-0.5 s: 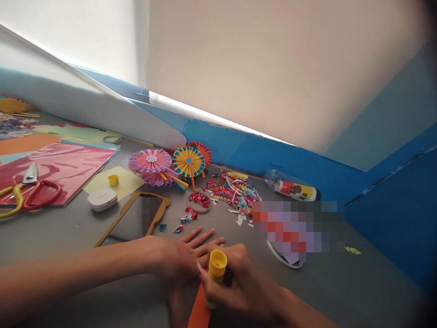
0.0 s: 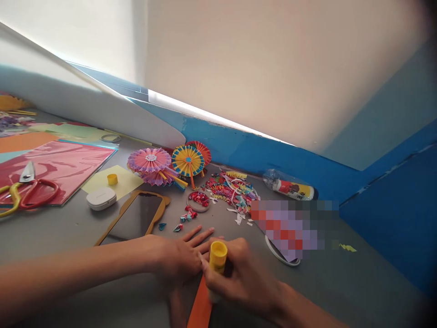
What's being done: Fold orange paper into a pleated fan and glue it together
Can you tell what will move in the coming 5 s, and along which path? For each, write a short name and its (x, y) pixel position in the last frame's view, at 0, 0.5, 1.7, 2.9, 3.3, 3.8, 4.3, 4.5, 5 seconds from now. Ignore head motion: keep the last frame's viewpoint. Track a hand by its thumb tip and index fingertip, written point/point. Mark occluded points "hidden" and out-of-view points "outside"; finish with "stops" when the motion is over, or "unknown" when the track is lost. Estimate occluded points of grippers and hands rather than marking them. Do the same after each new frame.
yellow glue stick: (216, 268) (263, 232) (246, 231) (241, 220) (227, 237) (245, 222) (224, 259) (225, 247) (268, 202)
folded orange paper strip: (202, 301) (212, 278) (215, 272) (217, 273) (214, 275) (216, 273) (208, 287) (209, 283) (216, 275)
left hand: (185, 312)/(227, 261) (202, 306)/(222, 229) (202, 308)/(224, 250) (218, 310)/(221, 253) (216, 313)/(220, 255) (209, 312)/(222, 249) (195, 294)/(219, 254) (197, 280)/(218, 255) (215, 298)/(227, 249)
right hand: (207, 270)/(220, 279) (254, 213)/(251, 222) (232, 233)/(244, 242) (230, 222)/(242, 232) (219, 239)/(233, 245) (232, 221)/(244, 232) (219, 253)/(230, 261) (217, 255)/(227, 263) (270, 202)/(261, 200)

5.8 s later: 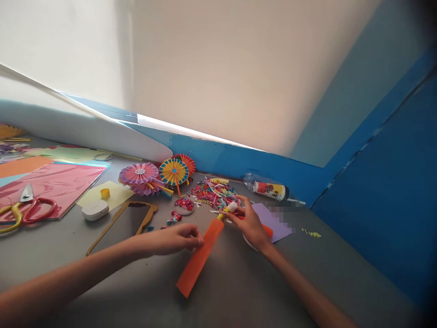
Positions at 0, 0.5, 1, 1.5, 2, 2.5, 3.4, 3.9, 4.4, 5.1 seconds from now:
folded orange paper strip: (201, 257) (195, 238) (195, 246) (195, 246) (198, 243) (200, 242) (208, 241) (210, 238) (214, 226) (212, 232)
left hand: (205, 244)/(201, 248) (202, 231)/(201, 240) (203, 240)/(204, 245) (204, 237)/(210, 253) (203, 246)/(212, 252) (204, 250)/(212, 249) (202, 253)/(212, 255) (203, 256)/(214, 255) (209, 240)/(215, 253) (213, 246)/(218, 257)
right hand: (225, 211)/(233, 197) (218, 216)/(223, 202) (210, 255)/(208, 232) (209, 241)/(208, 237) (209, 237)/(208, 237) (210, 235)/(208, 237) (222, 228)/(221, 228) (224, 226)/(223, 222) (209, 233)/(208, 231) (234, 209)/(231, 215)

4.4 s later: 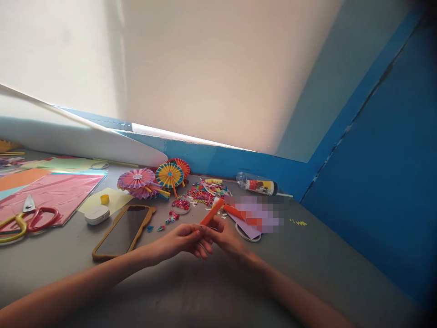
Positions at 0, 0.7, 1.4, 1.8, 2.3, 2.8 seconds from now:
folded orange paper strip: (208, 219) (206, 224) (190, 256) (200, 237) (208, 229) (207, 235)
left hand: (203, 230)/(209, 242) (207, 235)/(212, 245) (209, 240)/(217, 245) (207, 238)/(214, 245) (205, 239)/(211, 250) (209, 261)/(217, 248)
right hand: (203, 224)/(203, 224) (224, 203)/(222, 209) (210, 219)/(212, 229) (213, 212)/(216, 221) (223, 206)/(224, 215) (220, 208)/(221, 216)

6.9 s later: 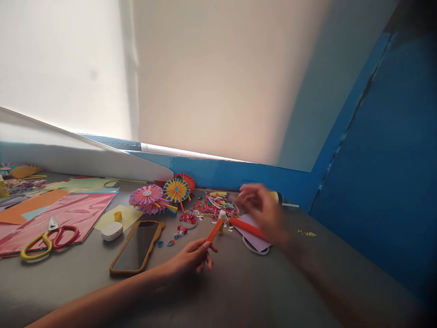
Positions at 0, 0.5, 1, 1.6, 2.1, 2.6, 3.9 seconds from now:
folded orange paper strip: (213, 233) (217, 240) (209, 236) (209, 252) (217, 246) (217, 247) (216, 250)
folded orange paper strip: (247, 228) (247, 228) (248, 229) (209, 256) (220, 243) (220, 245) (216, 251)
left hand: (211, 241)/(217, 251) (213, 247)/(216, 260) (210, 241)/(211, 249) (205, 233)/(218, 260) (214, 255)/(219, 258) (211, 253)/(217, 258) (213, 255)/(214, 267)

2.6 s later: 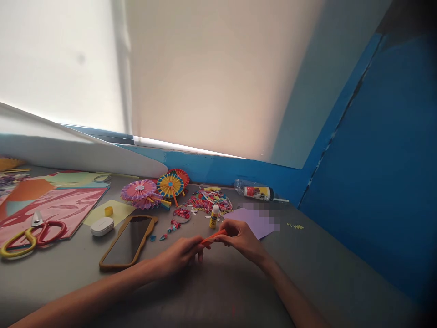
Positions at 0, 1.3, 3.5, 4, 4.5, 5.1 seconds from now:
folded orange paper strip: (210, 240) (209, 243) (193, 236) (190, 244) (172, 252) (185, 252)
folded orange paper strip: (212, 238) (209, 243) (191, 236) (188, 243) (170, 252) (185, 250)
red and yellow scissors: (34, 233) (34, 233) hidden hidden (149, 186) (225, 220)
left hand: (204, 246)/(210, 250) (206, 248)/(207, 259) (202, 222)/(204, 237) (204, 228)/(204, 240) (198, 233)/(197, 244) (203, 232)/(199, 250)

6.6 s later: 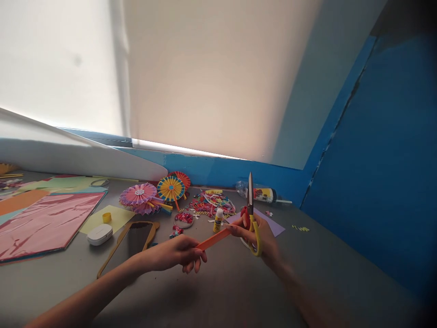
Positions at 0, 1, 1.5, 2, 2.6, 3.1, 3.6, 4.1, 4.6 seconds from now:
folded orange paper strip: (210, 241) (200, 232) (192, 213) (197, 223) (197, 223) (199, 226) (202, 228) (203, 230) (183, 241)
folded orange paper strip: (210, 241) (200, 232) (192, 213) (197, 223) (197, 223) (199, 226) (202, 228) (203, 230) (183, 241)
red and yellow scissors: (251, 217) (228, 228) (224, 246) (222, 247) (222, 252) (223, 256) (223, 255) (224, 255) (209, 239)
left hand: (205, 251)/(208, 264) (203, 231)/(205, 244) (194, 214)/(197, 226) (199, 223)/(202, 233) (200, 226)/(204, 238) (201, 227)/(207, 239) (204, 229)/(209, 243) (205, 232)/(213, 243) (188, 210)/(198, 213)
right hand: (229, 226)/(240, 227) (216, 229)/(223, 233) (221, 280)/(213, 251) (218, 278)/(212, 254) (210, 253)/(220, 260) (211, 253)/(221, 265) (210, 252)/(216, 262) (212, 253)/(220, 265) (185, 254)/(194, 246)

